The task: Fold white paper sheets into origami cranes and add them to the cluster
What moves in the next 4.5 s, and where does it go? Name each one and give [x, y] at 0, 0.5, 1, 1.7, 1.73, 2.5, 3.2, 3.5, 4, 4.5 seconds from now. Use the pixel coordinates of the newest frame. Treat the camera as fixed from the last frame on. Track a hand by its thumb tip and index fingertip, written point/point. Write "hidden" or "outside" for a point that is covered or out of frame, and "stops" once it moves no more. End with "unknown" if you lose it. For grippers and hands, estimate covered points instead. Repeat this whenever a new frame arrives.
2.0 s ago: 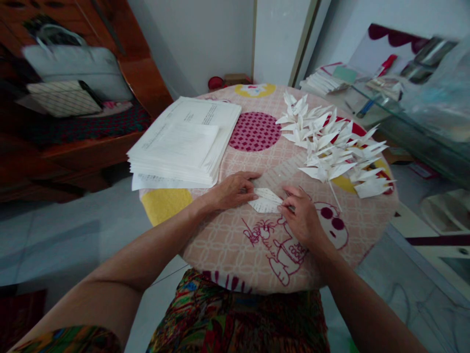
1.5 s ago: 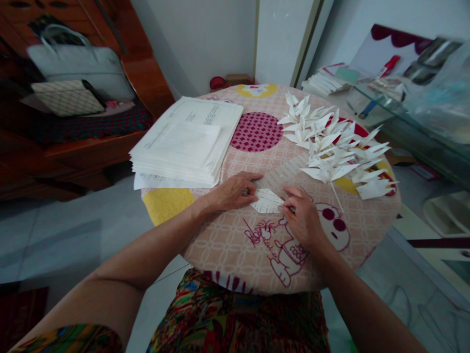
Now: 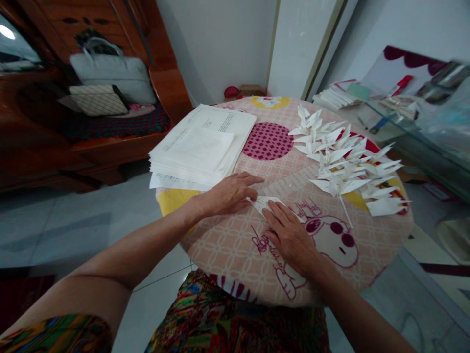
left hand: [248, 202]/[252, 204] [245, 196]/[247, 198] [242, 188]/[247, 188] [252, 198]/[254, 194] [251, 198]/[254, 194] [244, 200]/[252, 191] [244, 192]/[250, 193] [252, 193]/[250, 195] [250, 196]/[250, 197] [247, 197]/[250, 196]

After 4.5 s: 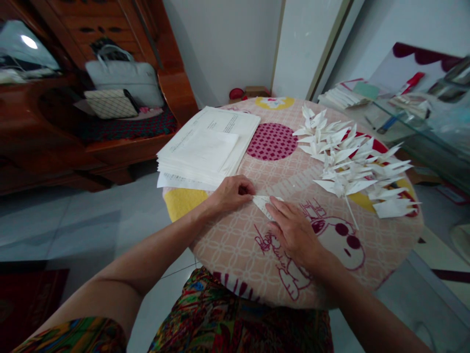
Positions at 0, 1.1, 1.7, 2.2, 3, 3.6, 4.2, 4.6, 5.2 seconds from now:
partly folded white paper crane: [265, 204] [289, 256] [289, 276] [288, 289] [287, 293] [280, 250] [280, 248] [274, 241] [272, 235]
left hand: [250, 197]/[254, 196] [292, 222]/[284, 220] [292, 234]/[282, 236] [296, 241]/[284, 237] [299, 246]/[289, 243] [294, 213]/[285, 215] [289, 204]/[277, 212] [287, 197]/[276, 204] [272, 186]/[265, 195]
right hand: [270, 223]/[263, 208] [292, 234]/[286, 235] [293, 243]/[288, 243] [294, 245]/[290, 250] [293, 246]/[292, 246] [290, 215]/[291, 221] [287, 211]/[290, 220] [285, 219]/[285, 224] [286, 233]/[284, 238]

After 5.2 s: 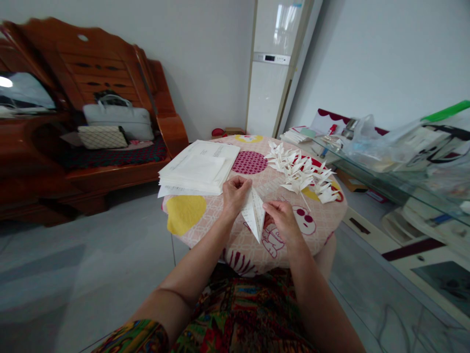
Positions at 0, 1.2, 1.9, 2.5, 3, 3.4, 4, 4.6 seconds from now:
partly folded white paper crane: [254, 212] [264, 219] [260, 206] [264, 200] [265, 198] [267, 206] [267, 200] [270, 200]
left hand: [251, 181]/[248, 188] [260, 189]/[260, 199] [262, 192]/[255, 200] [267, 196]/[264, 203] [267, 197]/[262, 205] [270, 203]/[264, 210] [265, 198]/[253, 201] [262, 202]/[268, 202]
right hand: [262, 205]/[262, 212] [261, 213]/[262, 214] [266, 203]/[267, 211] [272, 199]/[273, 208] [271, 199]/[272, 208] [273, 198]/[273, 203] [276, 194]/[280, 199] [280, 200]/[281, 202]

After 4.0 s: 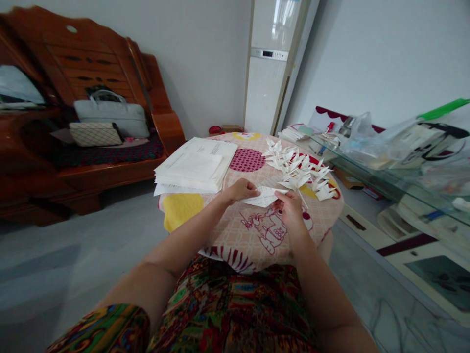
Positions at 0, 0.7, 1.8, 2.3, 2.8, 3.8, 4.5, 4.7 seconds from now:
left hand: [263, 196]/[251, 199] [260, 200]/[265, 200] [251, 201]/[258, 201] [260, 205]/[262, 201] [262, 203]/[259, 205] [256, 200]/[255, 202] stops
right hand: [274, 192]/[278, 196] [278, 198]/[278, 199] [270, 205]/[269, 207] [266, 205]/[266, 205] [267, 202]/[267, 207] [272, 200]/[270, 205] [272, 200]/[271, 204] [267, 202]/[267, 205]

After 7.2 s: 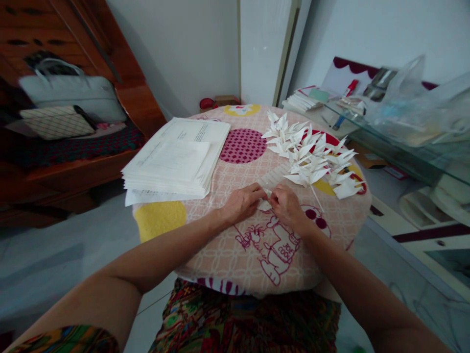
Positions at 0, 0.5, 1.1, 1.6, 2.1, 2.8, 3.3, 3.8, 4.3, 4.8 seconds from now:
partly folded white paper crane: [265, 201] [265, 198] [268, 199] [262, 199] [258, 199] [259, 199] [259, 169] [252, 174] [251, 177] [252, 178]
left hand: [255, 201]/[264, 201] [256, 204]/[264, 206] [256, 202]/[264, 206] [253, 206]/[260, 208] [243, 207]/[246, 214] [264, 195]/[261, 193] [259, 169]/[256, 169] [255, 172]/[254, 169] [245, 171]/[239, 180] [245, 178]/[249, 181]
right hand: [271, 200]/[272, 204] [270, 202]/[271, 203] [283, 200]/[273, 200] [267, 203]/[261, 202] [270, 204]/[262, 201] [269, 203]/[262, 204] [262, 171]/[267, 173] [253, 172]/[254, 174] stops

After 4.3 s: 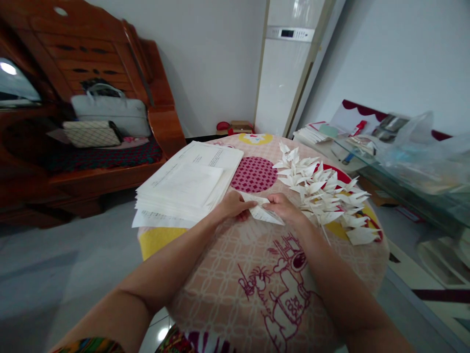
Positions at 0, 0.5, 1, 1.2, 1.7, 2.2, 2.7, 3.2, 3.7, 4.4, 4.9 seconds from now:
left hand: [256, 202]/[249, 211] [256, 210]/[259, 213] [252, 215]/[258, 214] [253, 216]/[258, 213] [256, 214]/[256, 215] [251, 209]/[252, 212] [254, 207]/[253, 210] [256, 211]/[256, 212] [254, 208]/[252, 212] stops
right hand: [261, 206]/[264, 210] [262, 205]/[264, 205] [263, 219]/[260, 223] [260, 221]/[259, 222] [261, 217]/[260, 221] [265, 215]/[263, 220] [264, 212]/[263, 218] [263, 213]/[260, 216] [265, 213]/[263, 216] stops

